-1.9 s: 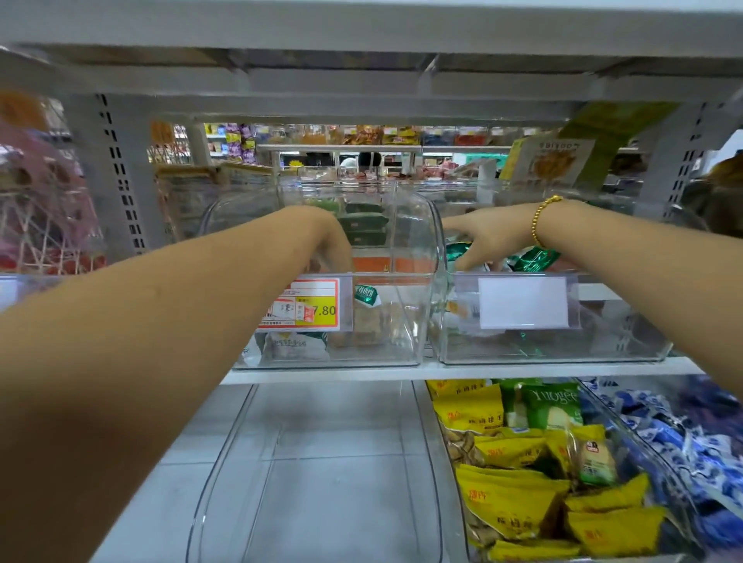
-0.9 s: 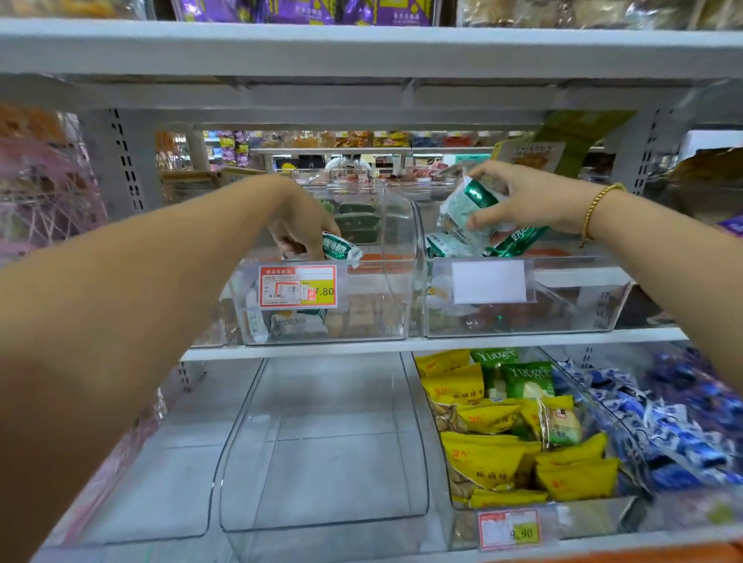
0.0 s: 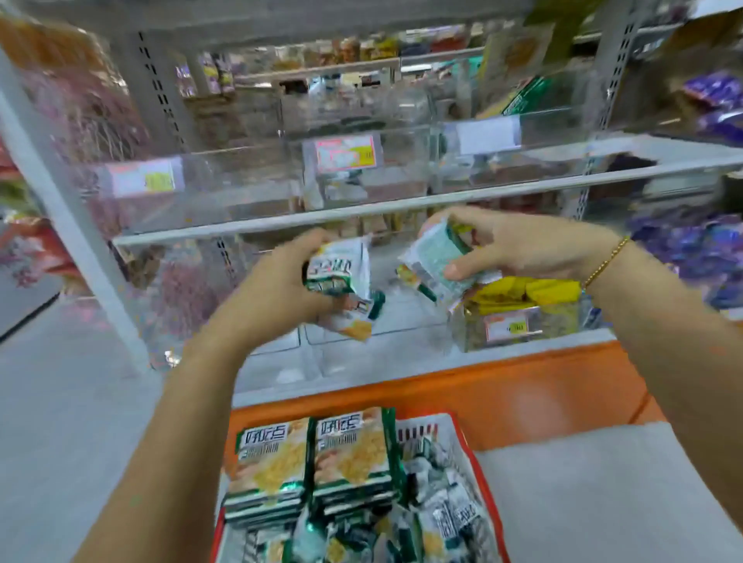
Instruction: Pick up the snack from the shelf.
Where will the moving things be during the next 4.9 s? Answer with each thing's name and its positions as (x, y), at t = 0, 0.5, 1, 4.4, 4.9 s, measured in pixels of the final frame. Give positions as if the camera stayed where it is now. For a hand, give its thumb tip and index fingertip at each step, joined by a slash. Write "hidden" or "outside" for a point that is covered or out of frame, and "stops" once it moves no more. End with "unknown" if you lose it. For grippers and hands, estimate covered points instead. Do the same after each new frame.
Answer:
bunch of small green-white snack packets: (345, 286) (387, 555) hidden hidden hidden
bunch of small green-white snack packets: (441, 265) (430, 459) hidden hidden hidden
bunch of small green-white snack packets: (346, 189) (346, 189) (346, 189) (363, 131) (370, 108)
left hand: (347, 305)/(345, 258) outside/(382, 504) (377, 253)/(364, 269) (371, 148)/(359, 159) (378, 115)/(372, 116)
right hand: (445, 276)/(421, 243) (430, 469)/(421, 437) (411, 280)/(432, 287) unknown

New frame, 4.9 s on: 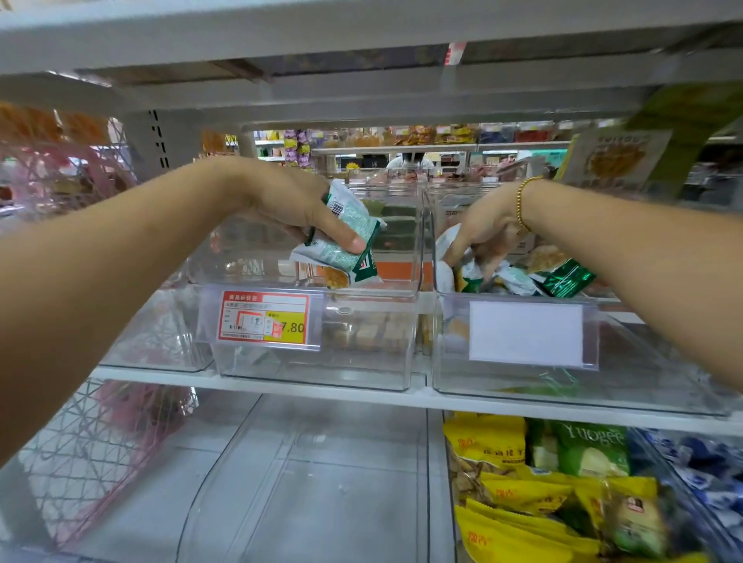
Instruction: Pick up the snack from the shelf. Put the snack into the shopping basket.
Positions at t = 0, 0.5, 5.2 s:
bunch of small green-white snack packets: (344, 236) (353, 163) hidden
small green-white snack packet: hidden (279, 357) (359, 160)
bunch of small green-white snack packets: hidden (495, 281) (487, 216)
left hand: (357, 246)/(354, 243) (395, 175)/(354, 154) (372, 191)/(338, 146)

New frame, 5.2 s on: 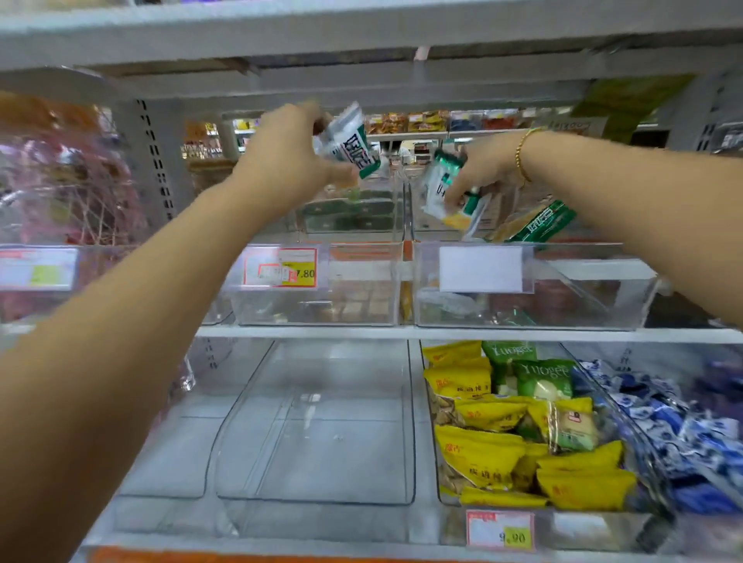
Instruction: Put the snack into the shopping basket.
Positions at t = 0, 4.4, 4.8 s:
bunch of small green-white snack packets: (450, 306) hidden (475, 225)
left hand: (360, 167)/(330, 132) (432, 213)/(422, 176) (461, 184)/(466, 182)

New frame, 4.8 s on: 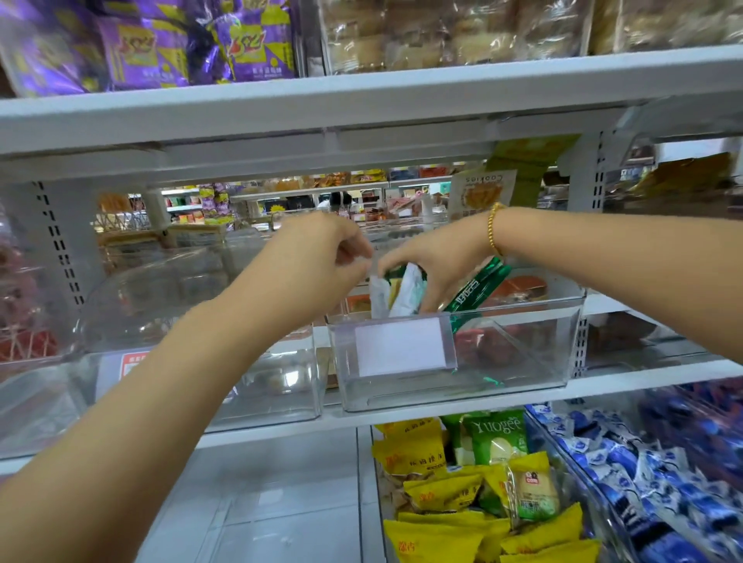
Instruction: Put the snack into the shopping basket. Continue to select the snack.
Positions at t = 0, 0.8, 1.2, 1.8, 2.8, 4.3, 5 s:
bunch of small green-white snack packets: (398, 290) (456, 240) (455, 245) (459, 245) (456, 241) outside hidden
small green-white snack packet: hidden hidden hidden (387, 300) (419, 335) outside hidden
left hand: (368, 258)/(375, 254) (428, 302)/(392, 303) (416, 308)/(389, 308) (403, 291)/(391, 294) (397, 338)/(390, 340) outside outside
right hand: (415, 319)/(376, 285) (471, 274)/(444, 212) (469, 279)/(440, 216) (474, 279)/(448, 214) (467, 276)/(447, 212) outside outside

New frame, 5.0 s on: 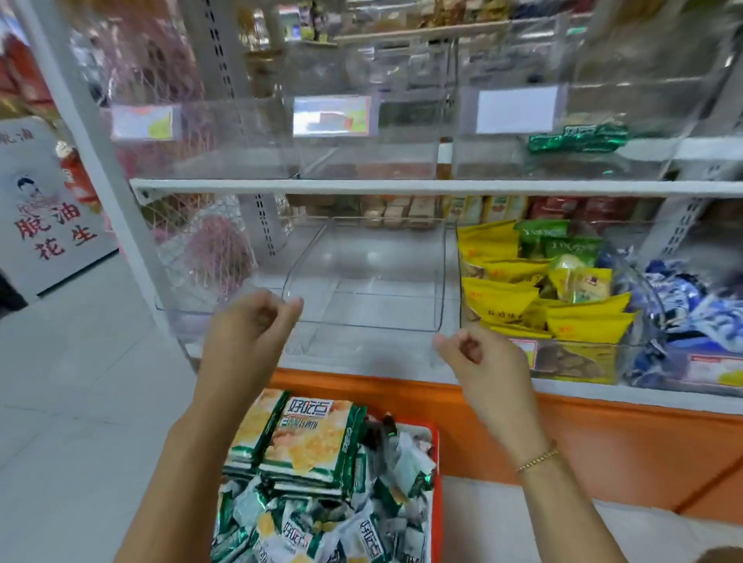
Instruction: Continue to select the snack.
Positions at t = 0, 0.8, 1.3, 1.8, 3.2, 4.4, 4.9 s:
large green cracker pack: (577, 139) (577, 139) (536, 123) (498, 108) (264, 389) (223, 402) (223, 402)
small green-white snack packet: hidden hidden hidden hidden hidden (233, 499) (227, 527)
left hand: (300, 297)/(286, 330) (448, 111)/(449, 100) (444, 121)/(449, 119) (441, 119)/(444, 120) (216, 389)/(227, 395) (226, 500)/(188, 505) (213, 546)/(219, 522)

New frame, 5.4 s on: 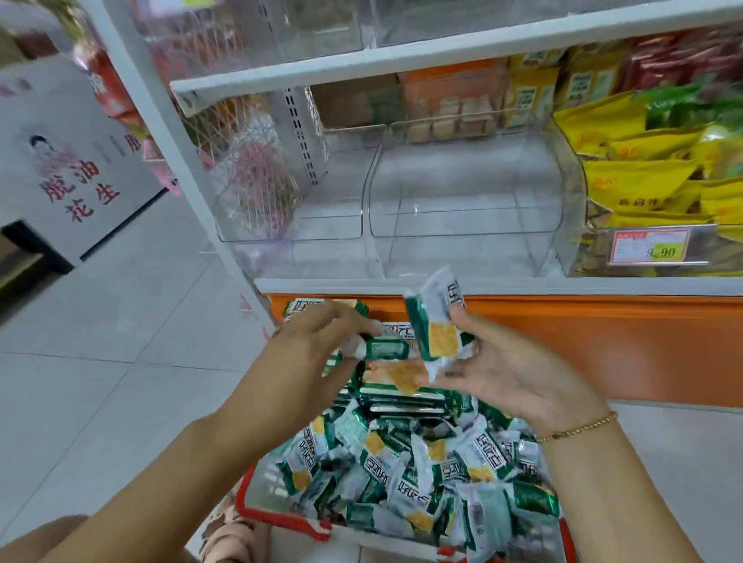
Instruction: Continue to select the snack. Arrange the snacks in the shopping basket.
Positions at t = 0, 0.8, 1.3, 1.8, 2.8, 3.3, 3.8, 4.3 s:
small green-white cracker packets: (439, 323) (341, 283) (264, 285) (237, 200) (303, 195) stops
small green-white snack packet: (381, 347) (322, 315) hidden hidden hidden hidden hidden hidden
left hand: (354, 356)/(380, 333) (322, 300)/(333, 304) (261, 294)/(288, 295) (234, 218)/(250, 218) (267, 285)/(270, 243) (269, 304)/(245, 326) (285, 450)/(269, 454) (301, 453)/(277, 461)
right hand: (442, 318)/(416, 317) (344, 275)/(341, 277) (259, 282)/(281, 282) (242, 200)/(243, 203) (307, 200)/(312, 176) (270, 213)/(275, 216) (352, 408)/(360, 413) (375, 458)/(384, 439)

